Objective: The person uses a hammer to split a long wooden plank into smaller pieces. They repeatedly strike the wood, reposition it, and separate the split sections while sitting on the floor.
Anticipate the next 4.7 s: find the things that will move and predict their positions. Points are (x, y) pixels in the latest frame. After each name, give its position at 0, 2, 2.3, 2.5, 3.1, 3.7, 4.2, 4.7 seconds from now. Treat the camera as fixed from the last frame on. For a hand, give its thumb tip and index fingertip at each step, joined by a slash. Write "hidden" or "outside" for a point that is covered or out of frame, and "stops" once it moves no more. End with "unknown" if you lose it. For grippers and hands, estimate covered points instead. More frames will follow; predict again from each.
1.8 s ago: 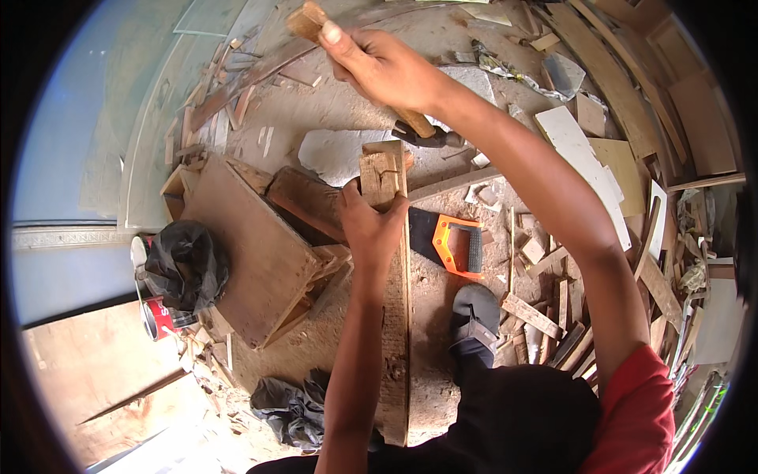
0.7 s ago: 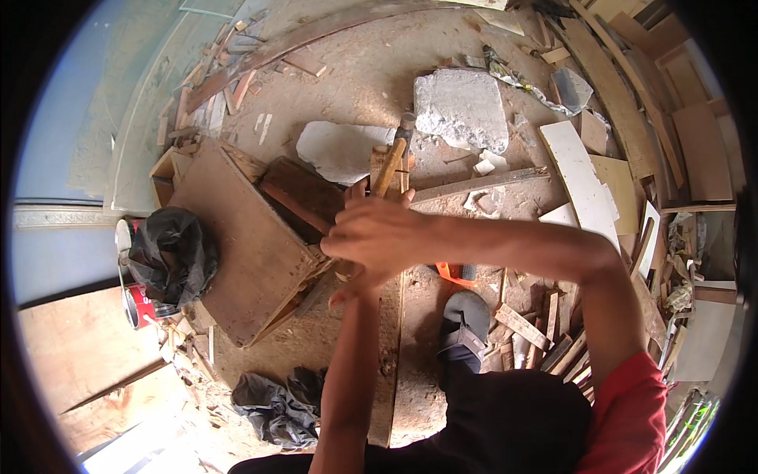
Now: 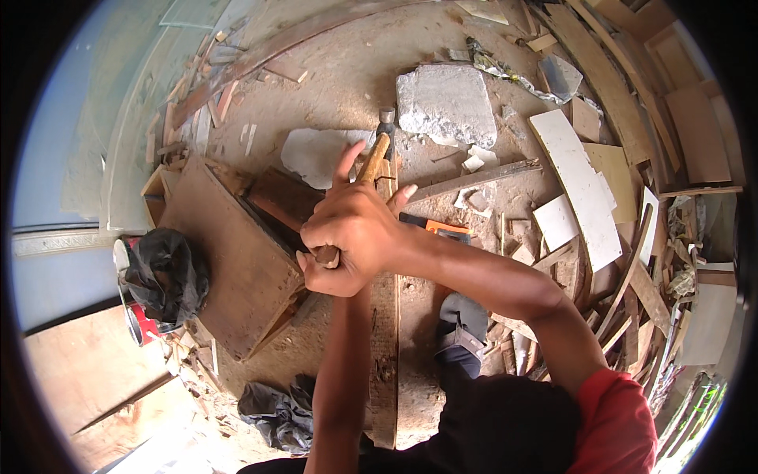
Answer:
claw hammer with wooden handle: (372, 164) (374, 159) (378, 170) (371, 169) (379, 170) (349, 218) (353, 217) (342, 218)
long split wooden plank: (383, 296) (386, 296) (384, 304) (381, 302) (386, 315) (375, 336) (373, 359) (369, 343)
left hand: (387, 198)/(385, 155) (401, 204)/(355, 181) (374, 205)/(353, 190) (380, 196)/(363, 182) (401, 196)/(390, 178) (369, 250)/(358, 223) (332, 259)/(334, 220) (338, 232)/(343, 209)
right hand: (317, 262)/(336, 251) (300, 223)/(309, 224) (309, 290)/(347, 251) (288, 285)/(331, 244) (268, 245)/(309, 221) (273, 333)/(308, 318) (274, 354)/(307, 338) (279, 312)/(296, 325)

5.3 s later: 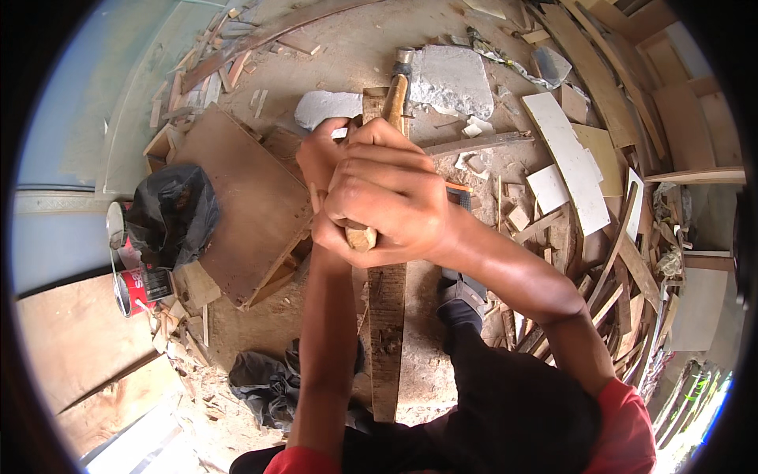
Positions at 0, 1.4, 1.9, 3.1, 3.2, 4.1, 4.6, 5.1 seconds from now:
claw hammer with wooden handle: (394, 107) (419, 95) (349, 161) (465, 80) (492, 101) (444, 290) (456, 282) (469, 309)
long split wooden plank: (386, 273) (411, 238) (389, 252) (395, 270) (392, 267) (398, 308) (411, 303) (400, 304)
left hand: (376, 146)/(372, 142) (353, 80)/(381, 68) (333, 78)/(353, 72) (410, 183)/(373, 160) (397, 196)/(372, 176) (380, 322)/(377, 298) (397, 299)/(395, 277) (379, 310)/(385, 293)
right hand: (324, 217)/(344, 211) (369, 97)/(391, 93) (308, 161)/(332, 148) (454, 160)/(460, 125) (465, 174)/(469, 159) (480, 302)/(489, 277) (505, 307)/(517, 285) (524, 353)/(539, 333)

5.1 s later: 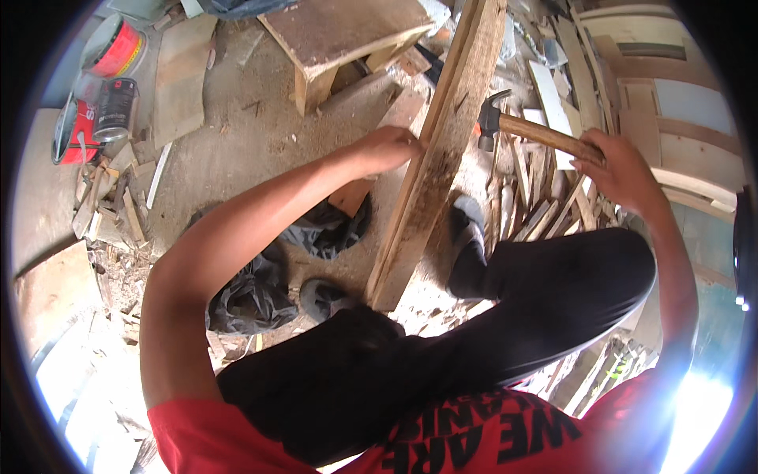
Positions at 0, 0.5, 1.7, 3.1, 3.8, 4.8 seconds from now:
claw hammer with wooden handle: (537, 134) (548, 114) (469, 114) (530, 190) (484, 192) (489, 245)
long split wooden plank: (441, 148) (450, 125) (423, 141) (438, 138) (442, 142) (450, 139)
left hand: (424, 146)/(417, 142) (438, 119)/(434, 92) (421, 175)/(393, 153) (431, 209)/(399, 146) (433, 208)/(413, 144) (431, 208)/(414, 150)
right hand: (584, 165)/(590, 153) (568, 164)/(562, 160) (501, 152)/(503, 132) (522, 224)/(511, 199) (495, 210)/(497, 206) (504, 236)/(505, 227)

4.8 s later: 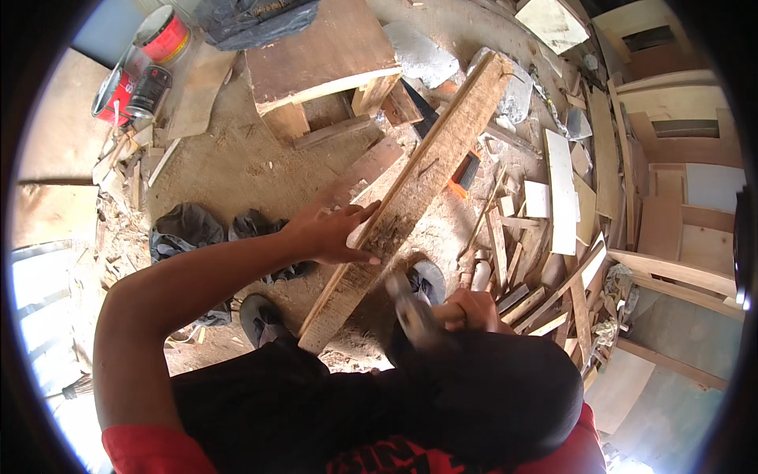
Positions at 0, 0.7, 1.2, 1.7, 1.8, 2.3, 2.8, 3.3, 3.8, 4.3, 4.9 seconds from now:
claw hammer with wooden handle: (426, 316) (443, 268) (438, 265) (460, 227) (455, 217) (442, 189) (481, 77) (504, 111) (472, 130) (438, 181) (399, 196)
long split wooden plank: (415, 196) (413, 200) (416, 200) (423, 192) (421, 189) (429, 165) (432, 65) (468, 85) (423, 112) (415, 122) (395, 158)
left hand: (374, 263)/(376, 201) (376, 266)/(378, 207) (379, 247)/(373, 200) (455, 188)/(408, 144) (460, 197)/(419, 151) (432, 181)/(425, 150) (410, 68)/(414, 55) (452, 98)/(448, 65) (424, 85)/(419, 65) (428, 81)/(425, 75) (435, 100)/(418, 86)
right hand: (446, 311)/(452, 302) (453, 286)/(463, 279) (455, 285)/(457, 286) (437, 255)/(441, 264) (433, 241)/(436, 251) (424, 190)/(424, 176) (440, 99)/(450, 95) (465, 129)/(475, 127) (447, 147)/(444, 157) (405, 200)/(416, 197) (365, 201)/(383, 189)

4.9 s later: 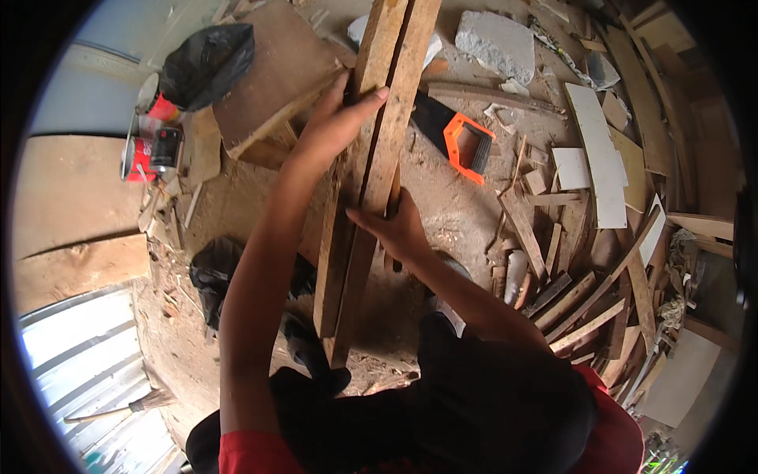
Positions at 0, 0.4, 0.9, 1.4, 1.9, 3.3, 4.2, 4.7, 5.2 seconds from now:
claw hammer with wooden handle: (396, 201) (426, 172) (432, 189) (448, 156) (473, 182) (465, 196) (463, 154) (495, 180) (413, 160)
long split wooden plank: (370, 166) (394, 182) (399, 189) (401, 185) (306, 123) (317, 220) (315, 209) (306, 217) (316, 212)
left hand: (387, 93)/(376, 82) (345, 219)/(341, 208) (387, 256)/(372, 241) (403, 202)/(398, 183) (360, 167)/(301, 133) (323, 229)/(332, 239) (364, 190)/(331, 163) (363, 177)/(334, 161) (365, 173)/(328, 157)
right hand: (355, 215)/(382, 196) (389, 184)/(410, 197) (404, 183)/(416, 183) (442, 144)/(436, 157) (436, 257)/(459, 217) (452, 224)/(455, 224) (475, 205)/(476, 186) (486, 224)/(490, 232) (428, 205)/(437, 204)

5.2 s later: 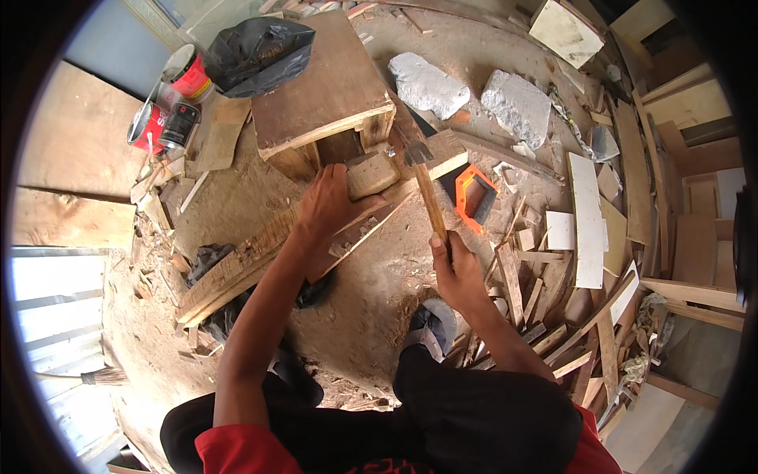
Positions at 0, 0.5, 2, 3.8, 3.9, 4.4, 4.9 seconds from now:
claw hammer with wooden handle: (429, 199) (650, 120) (467, 259) hidden hidden (477, 243) (462, 211)
long split wooden plank: (322, 228) (308, 228) (337, 256) (313, 230) (325, 223) (308, 231) (326, 235)
left hand: (378, 201)/(344, 177) (380, 201)/(348, 178) (374, 239)/(364, 217) (392, 204)/(353, 179) (402, 198)/(364, 168) (365, 200)/(338, 171) (370, 222)/(344, 198)
right hand: (435, 243)/(441, 243) (569, 184)/(534, 191) (463, 292)/(452, 313) (694, 188)/(680, 177) (634, 212)/(612, 206) (485, 282)/(470, 309) (447, 242)/(451, 268)

